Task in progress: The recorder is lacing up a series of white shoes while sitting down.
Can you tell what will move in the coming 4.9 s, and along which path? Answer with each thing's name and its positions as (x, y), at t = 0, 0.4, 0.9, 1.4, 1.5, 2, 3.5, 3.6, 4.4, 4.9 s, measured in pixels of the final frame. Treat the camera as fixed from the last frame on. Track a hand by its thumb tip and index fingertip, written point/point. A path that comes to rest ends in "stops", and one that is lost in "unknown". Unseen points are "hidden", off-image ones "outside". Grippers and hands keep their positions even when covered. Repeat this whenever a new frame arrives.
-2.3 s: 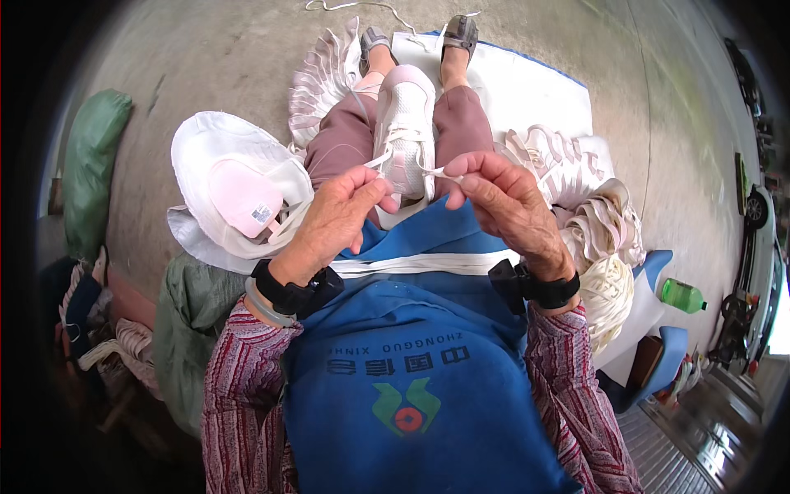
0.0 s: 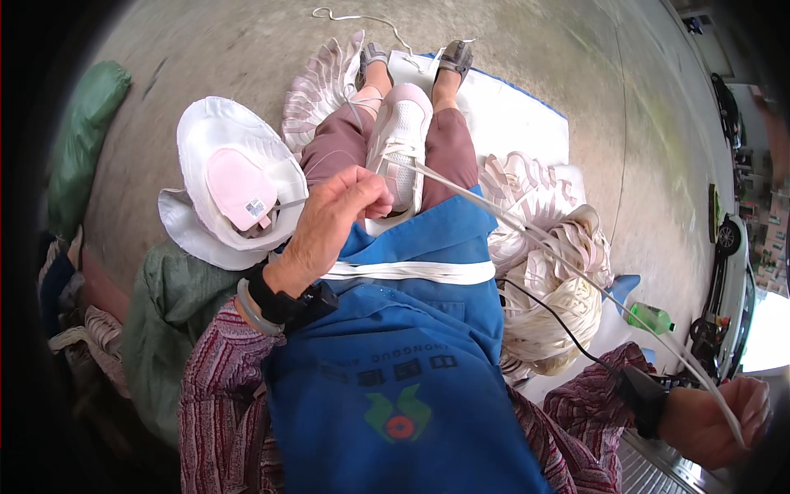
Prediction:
white flat shoelace: (432, 175) (450, 195) (433, 209) (392, 168) (392, 167) (395, 181) (394, 204) (393, 203) (399, 203) (398, 189)
left hand: (382, 191)/(397, 199) (422, 163)/(429, 178) (387, 182)/(396, 189) (382, 181)/(391, 194) (387, 185)/(393, 201) (400, 205)/(401, 226) (404, 246)/(397, 273) (404, 249)/(398, 274) (370, 227)/(380, 239) (413, 212)/(404, 209)

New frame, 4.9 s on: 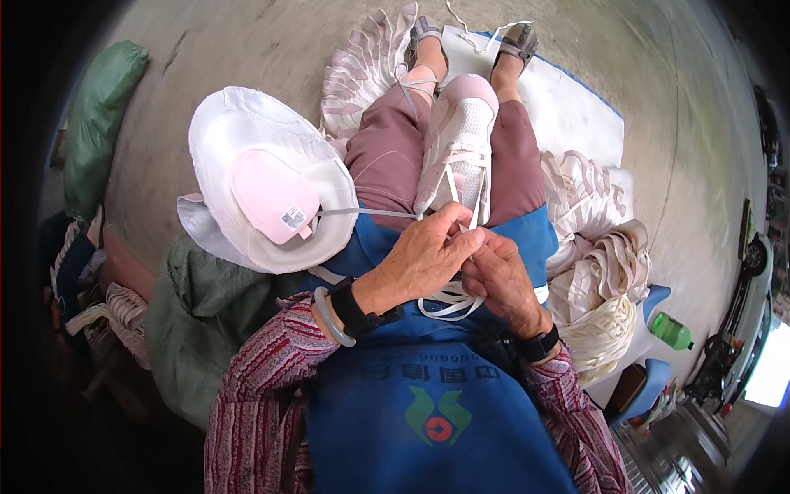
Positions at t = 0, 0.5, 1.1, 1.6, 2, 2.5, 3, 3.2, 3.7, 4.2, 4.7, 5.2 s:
white and pink shoe upper: (460, 146) (462, 147) (476, 159) (474, 162) (460, 153) (466, 156) (459, 155) stops
white flat shoelace: (464, 204) (461, 205) (467, 173) (466, 172) (456, 166) (464, 166) (457, 165) (461, 165) (458, 166) stops
left hand: (481, 236)/(467, 225) (422, 190)/(433, 212) (111, 257)/(116, 260) (346, 170)/(361, 160) (432, 166)/(419, 160) (431, 158)/(434, 153) (390, 171)/(389, 167) (392, 164)/(395, 151) (408, 158)/(414, 138) (415, 175)/(396, 180) (415, 157)/(400, 164) (407, 185)/(397, 192)
right hand: (469, 234)/(445, 241) (487, 224)/(473, 231) (569, 194)/(558, 202) (533, 185)/(531, 175) (491, 193)/(488, 187) (512, 175)/(509, 175) (529, 175)/(523, 176) (537, 175)/(534, 170) (497, 269)/(495, 262) (537, 241)/(537, 230) (502, 242)/(499, 238) (509, 217)/(512, 217)

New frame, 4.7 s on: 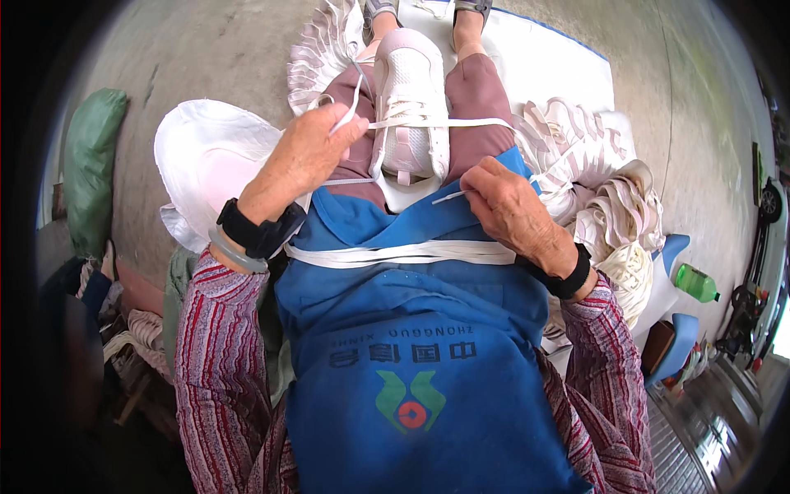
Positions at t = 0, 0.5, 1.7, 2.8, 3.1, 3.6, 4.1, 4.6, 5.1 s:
left hand: (359, 121)/(350, 132) (360, 152)/(356, 162) (368, 130)/(368, 138) (385, 127)/(376, 132) (384, 131)/(375, 133) (384, 140)/(376, 132) (389, 146)/(373, 149) (390, 146)/(377, 148) (383, 146)/(373, 140)
right hand: (474, 193)/(470, 190) (477, 165)/(482, 165) (450, 124)/(451, 131) (450, 151)/(453, 137) (455, 134)/(456, 118) (452, 138)/(450, 124) (445, 136)/(449, 130) (447, 132)/(447, 128) (401, 159)/(407, 152)

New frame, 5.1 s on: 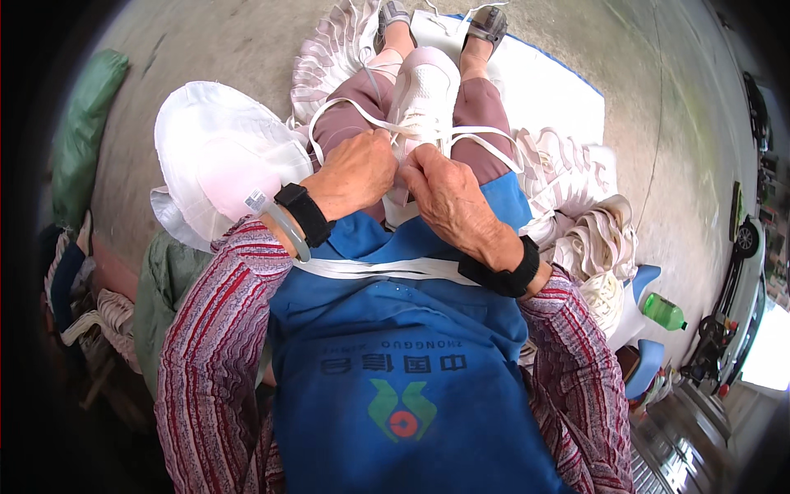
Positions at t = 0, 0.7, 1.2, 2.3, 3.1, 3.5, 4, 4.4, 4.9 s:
left hand: (385, 159)/(374, 151) (381, 158)/(376, 154) (405, 179)/(419, 160) (399, 324)/(392, 330) (234, 233)/(250, 217) (395, 175)/(390, 175) (392, 199)/(387, 200) (399, 188)/(387, 183) (414, 199)/(395, 184)
right hand: (404, 176)/(411, 170) (399, 149)/(406, 152) (444, 177)/(443, 187) (494, 244)/(515, 244) (445, 184)/(448, 185) (457, 190)/(447, 185) (450, 194)/(457, 184) (464, 159)/(470, 159) (453, 171)/(463, 171)

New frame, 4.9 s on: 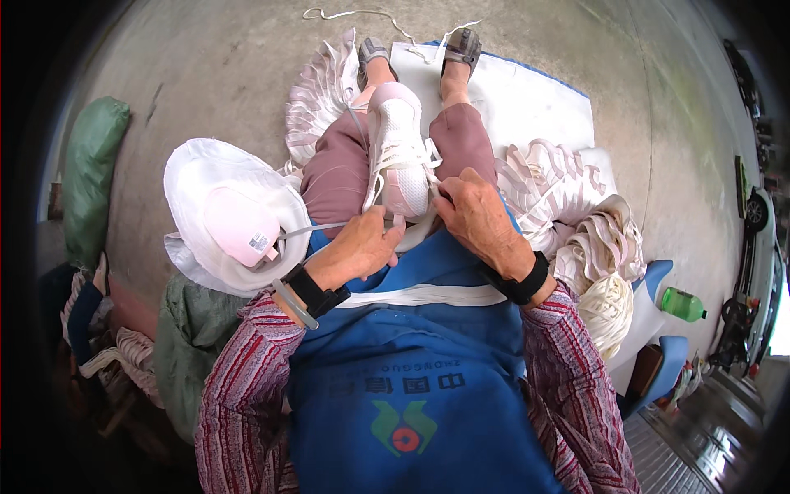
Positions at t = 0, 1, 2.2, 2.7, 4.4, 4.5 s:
white flat shoelace: (401, 158) (404, 165) (400, 163) (397, 166) (372, 215) (376, 214)
left hand: (405, 229)/(388, 217) (408, 211)/(406, 220) (399, 214)/(400, 222) (405, 219)/(401, 224) (407, 221)/(405, 228) (408, 226)/(408, 230)
right hand: (438, 198)/(448, 197) (445, 200)/(452, 199) (434, 179)/(430, 170) (424, 177)/(424, 174) (397, 190)/(397, 182) (385, 187)/(385, 178)

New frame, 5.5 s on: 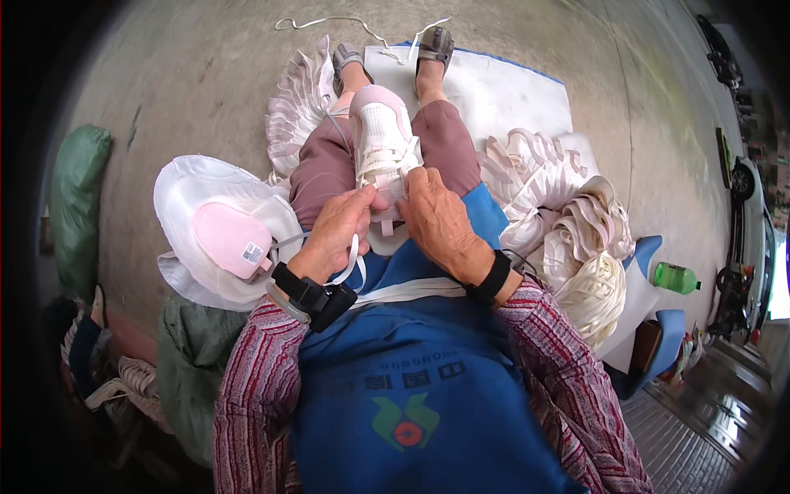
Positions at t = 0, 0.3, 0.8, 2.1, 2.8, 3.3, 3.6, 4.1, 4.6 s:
white flat shoelace: (384, 167) (355, 198) (341, 206) (371, 181) (372, 163) (367, 174) (341, 178) (322, 192) (337, 196)
left hand: (373, 183)/(382, 207) (283, 229)/(303, 263) (224, 278)/(245, 301) (369, 195)/(370, 196) (369, 167)/(360, 164) (365, 177)/(360, 174) (258, 180)/(279, 189) (181, 233)/(201, 228) (190, 235)/(205, 239)
right hand: (407, 204)/(414, 186) (409, 190)/(416, 177) (413, 197)/(421, 185) (419, 187)/(407, 181) (406, 177)/(399, 170) (393, 181)/(385, 171) (401, 182)/(403, 183) (398, 182)/(402, 168) (382, 243)/(371, 220)

